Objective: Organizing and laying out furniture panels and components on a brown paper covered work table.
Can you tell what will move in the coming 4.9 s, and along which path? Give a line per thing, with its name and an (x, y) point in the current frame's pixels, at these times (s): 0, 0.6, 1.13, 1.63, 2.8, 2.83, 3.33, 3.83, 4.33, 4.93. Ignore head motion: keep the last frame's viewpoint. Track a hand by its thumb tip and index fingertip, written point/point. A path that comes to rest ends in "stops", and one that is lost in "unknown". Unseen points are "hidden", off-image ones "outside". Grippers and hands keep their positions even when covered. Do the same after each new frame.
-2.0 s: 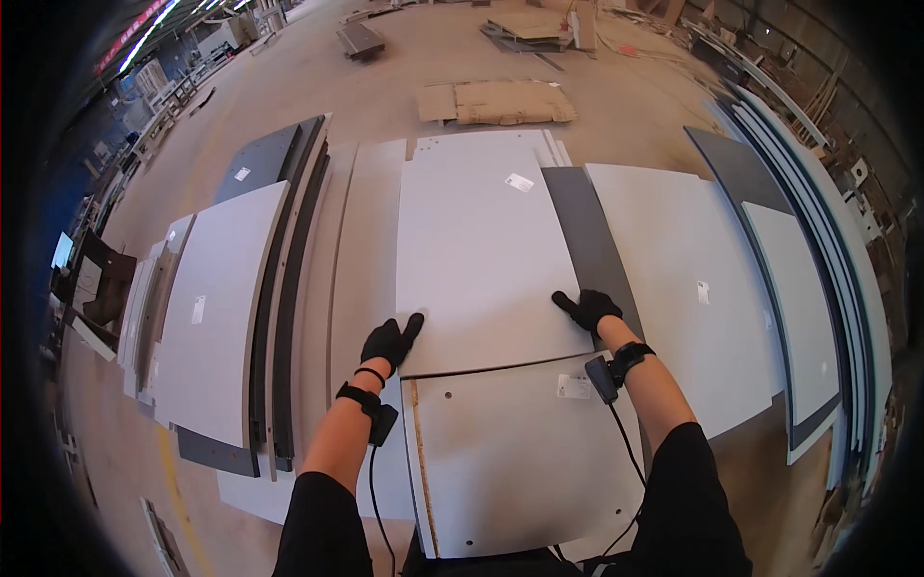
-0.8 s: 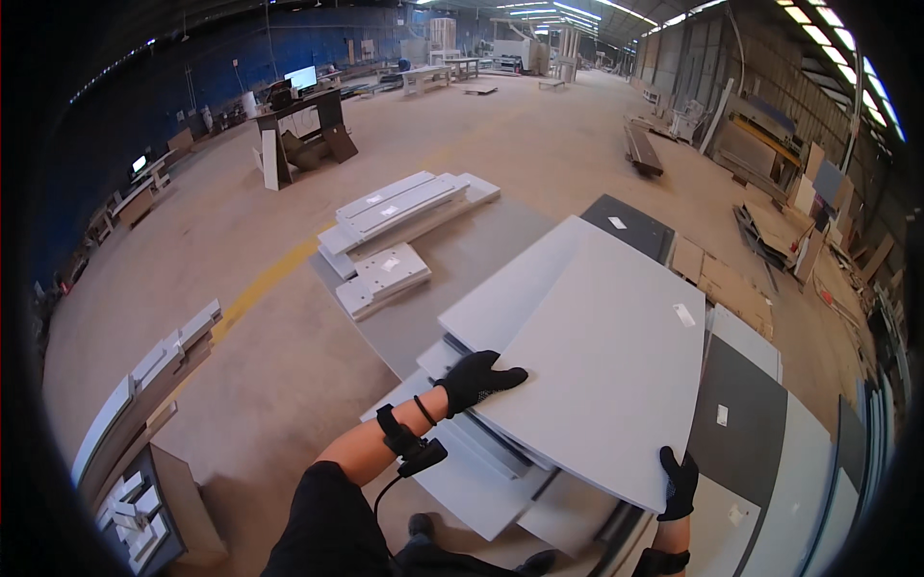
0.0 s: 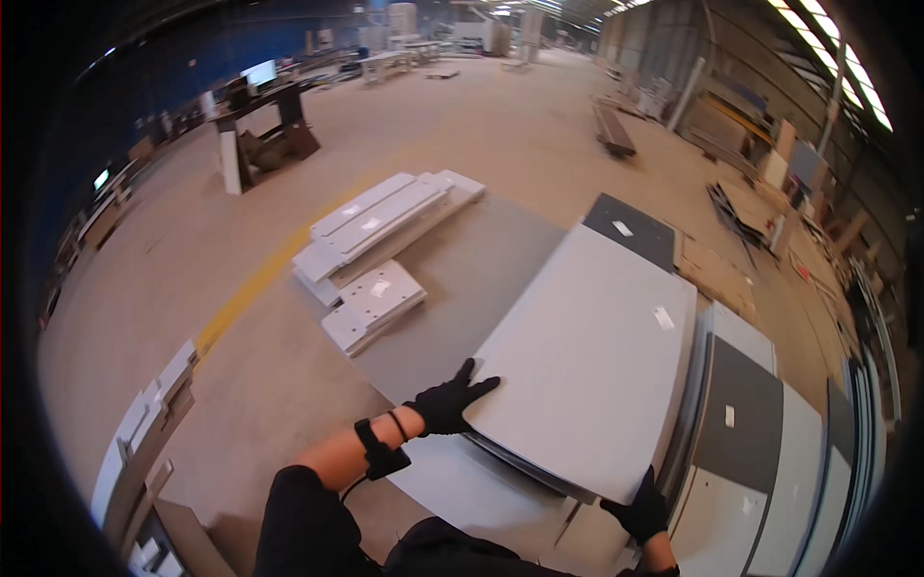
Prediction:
large light gray panel: (585, 361) (596, 339) (562, 313) (573, 305) (436, 172) (437, 176) (460, 188) (472, 205) (463, 208) (454, 180)
large light gray panel: hidden hidden hidden hidden (416, 327) (414, 331) (442, 338) (447, 332) hidden hidden
left hand: (479, 434)/(499, 379) (469, 397)/(487, 355) (499, 379)/(502, 347) (527, 332)/(526, 347) (392, 231)/(403, 237) (392, 234)/(402, 239) (425, 240)/(431, 247) (436, 253)/(435, 250) (421, 274)/(426, 259) (353, 231)/(344, 215)
right hand: (601, 506)/(647, 460) (602, 487)/(628, 482) (631, 469)/(650, 463) (653, 430)/(649, 445) (481, 269)/(488, 293) (480, 274)/(488, 298) (499, 283)/(504, 303) (498, 296)/(516, 314) (489, 310)/(517, 317) (395, 246)/(400, 257)

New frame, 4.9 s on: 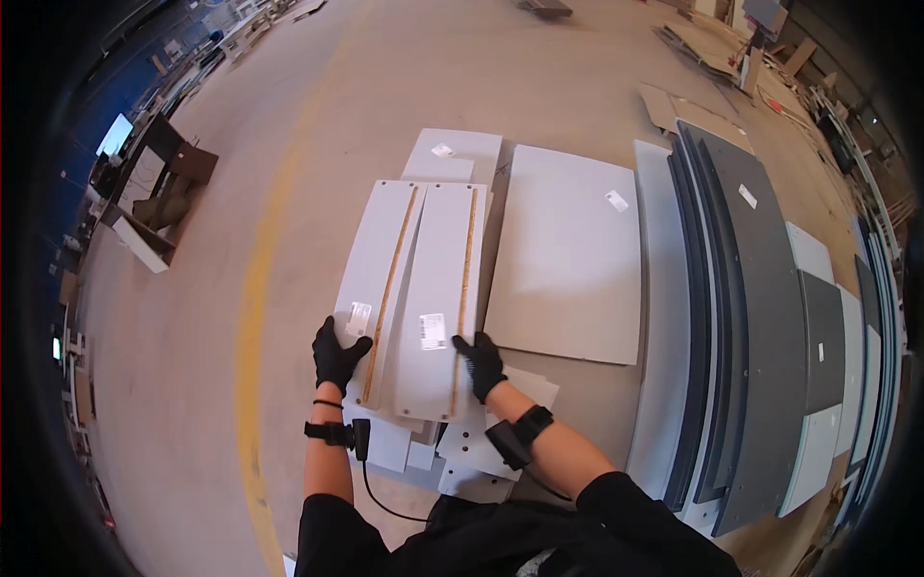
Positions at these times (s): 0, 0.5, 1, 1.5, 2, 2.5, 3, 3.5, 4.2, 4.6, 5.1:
narrow grooved light gray board: (440, 296) (536, 263) (520, 260) (595, 275) (605, 277) (601, 279) (601, 279) (597, 279) (598, 294) (622, 272) (810, 414)
narrow grooved light gray board: (375, 288) (375, 289) (372, 286) (508, 235) (550, 270) stops
medium plain light gray panel: hidden (441, 264) (441, 264) (441, 264) (441, 264) (406, 293) (446, 316) (563, 301) (604, 252) (627, 273) (763, 398)
left hand: (367, 343)/(329, 319) (356, 328)/(341, 320) (335, 313)/(332, 322) (471, 273)/(465, 265) (534, 286)/(521, 286) (365, 330)/(336, 316) (386, 339)/(362, 324) (475, 302)/(475, 288) (510, 284)/(509, 275) (490, 276)/(503, 271) (585, 377)/(587, 348)
right hand: (456, 337)/(466, 342) (550, 292)/(556, 288) (534, 287)/(543, 287) (613, 304)/(620, 298) (622, 308)/(635, 305) (433, 375)/(438, 372) (458, 350)/(474, 350) (605, 354)/(620, 355) (607, 359)/(602, 377) (637, 360)/(629, 371) (736, 549)/(752, 516)

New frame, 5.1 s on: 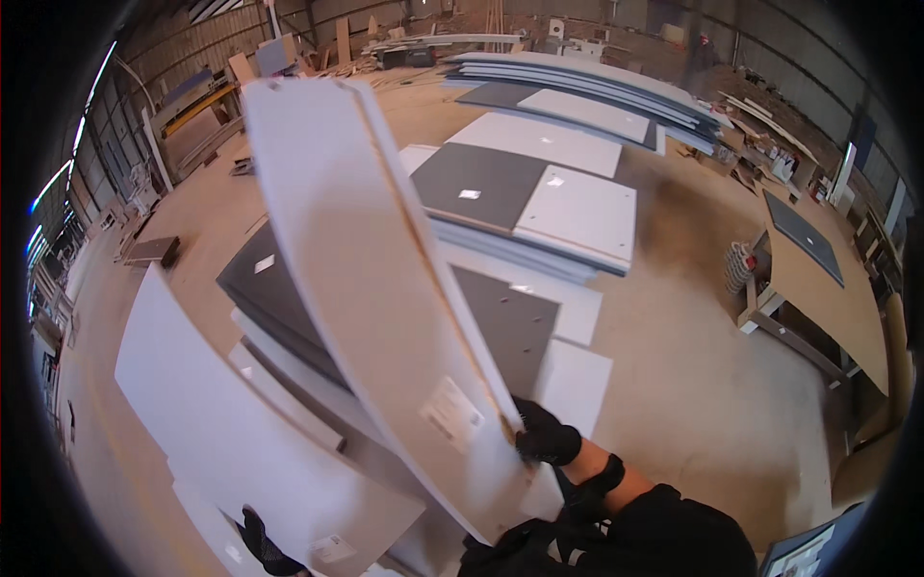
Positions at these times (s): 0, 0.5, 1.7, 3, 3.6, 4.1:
narrow grooved light gray board: (383, 303) (733, 221) (480, 180) (493, 162) (571, 196) (578, 212)
medium plain light gray panel: (231, 433) (634, 231) (468, 179) (483, 169) (562, 194) (574, 193)
left hand: (243, 513)/(245, 496) (590, 316)/(572, 298) (453, 208)/(447, 215) (469, 202)/(465, 210) (575, 245)/(564, 258) (572, 263)/(548, 277)
right hand: (494, 444)/(476, 403) (750, 290)/(744, 277) (504, 166)/(504, 173) (520, 152)/(518, 156) (605, 193)/(599, 192) (617, 216)/(613, 202)

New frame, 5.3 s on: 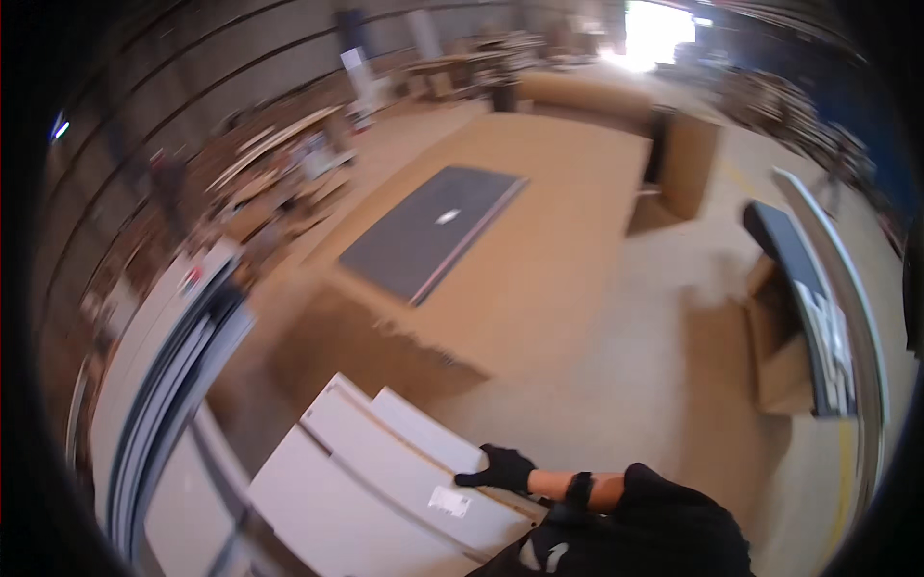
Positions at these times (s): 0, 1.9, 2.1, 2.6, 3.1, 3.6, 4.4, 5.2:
narrow grooved light gray board: (419, 464) (415, 265) (416, 266) (416, 266) (417, 269) (417, 270) (416, 264) (467, 214)
medium plain light gray panel: (354, 527) (381, 254) (383, 254) (382, 252) (384, 257) (384, 259) (384, 254) (435, 209)
square light gray panel with holes and groove: (411, 418) (390, 263) (391, 264) (391, 263) (392, 268) (394, 269) (396, 256) (396, 256)
left hand: outside (332, 284)/(337, 276) (334, 281)/(337, 276) (334, 280)/(342, 271) (331, 291)/(341, 273) (328, 294)/(340, 275) (328, 294)/(341, 279) (394, 243)/(409, 225)
right hand: (456, 484)/(475, 460) (402, 337)/(423, 315) (404, 342)/(423, 318) (400, 340)/(422, 317) (403, 337)/(420, 324) (399, 343)/(419, 333) (375, 330)/(399, 308) (440, 255)/(456, 234)

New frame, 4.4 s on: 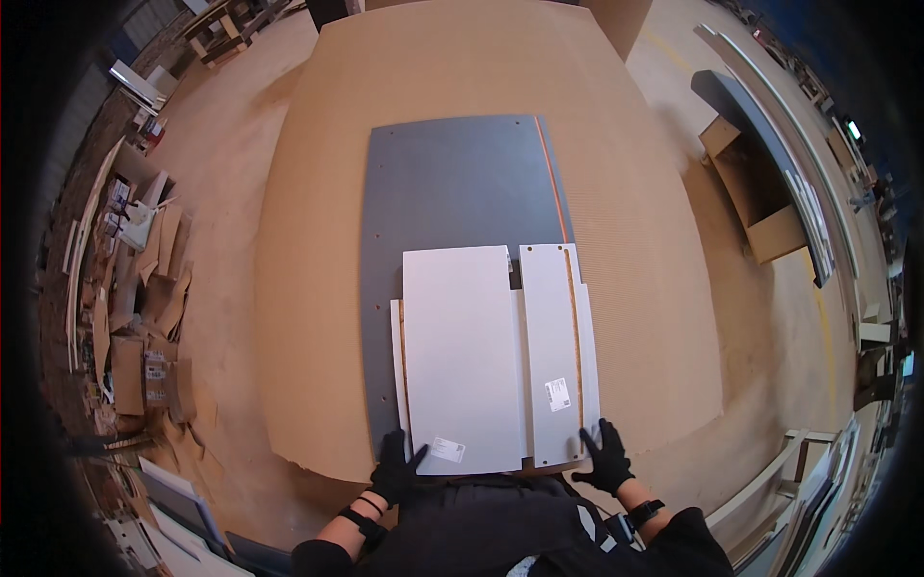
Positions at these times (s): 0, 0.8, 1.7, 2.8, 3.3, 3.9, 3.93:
narrow grooved light gray board: (552, 353) (542, 211) (543, 189) stops
medium plain light gray panel: (462, 361) (475, 221) (475, 198) stops
left hand: (424, 471)/(417, 439) (461, 331)/(454, 280) (457, 372)/(437, 335) (568, 445)/(557, 415) (698, 410)/(697, 390) (741, 322)/(731, 310) (740, 321)/(730, 311)
right hand: (576, 471)/(584, 428) (567, 313)/(560, 262) (572, 335)/(592, 303) (659, 467)/(661, 454) (751, 419)/(747, 411) (815, 324)/(812, 321) (817, 314)/(815, 310)

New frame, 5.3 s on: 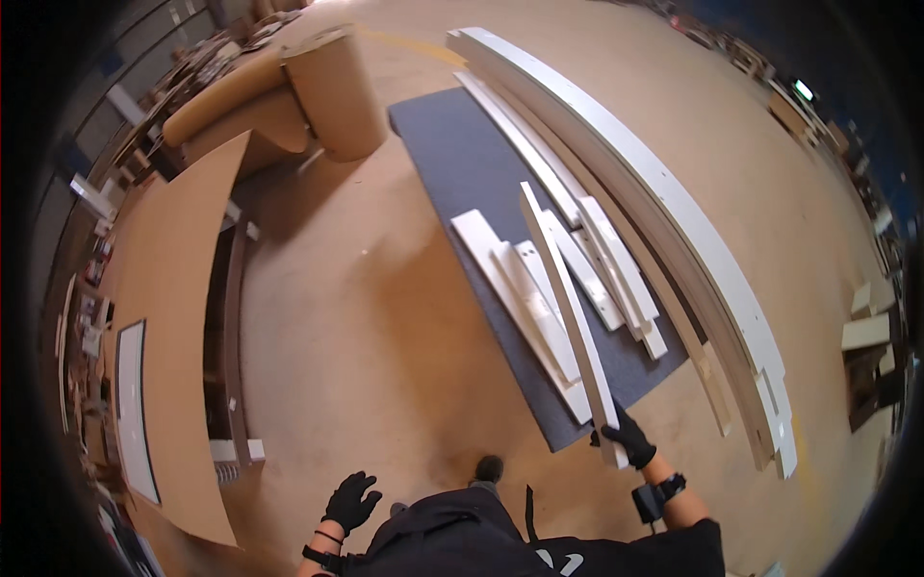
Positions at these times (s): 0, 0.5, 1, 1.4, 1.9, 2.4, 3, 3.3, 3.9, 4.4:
long narrow white strip: (575, 317) (235, 365) (184, 497) (161, 495) (143, 481) (128, 437) (133, 434) (132, 427) stops
left hand: (378, 496)/(371, 481) (265, 505)/(244, 468) (187, 535)/(179, 526) (172, 558)/(176, 553) (153, 533)/(159, 535) (127, 478)/(134, 482) (142, 494)/(135, 476) (139, 486)/(131, 469) (133, 465)/(132, 454) (134, 464)/(133, 457)
right hand: (599, 431)/(601, 396) (327, 521)/(302, 473) (184, 515)/(187, 510) (146, 496)/(150, 489) (134, 493)/(136, 484) (143, 468)/(145, 462) (146, 491)/(149, 488) (147, 495)/(150, 491) (160, 512)/(165, 510) (164, 490)/(173, 491)

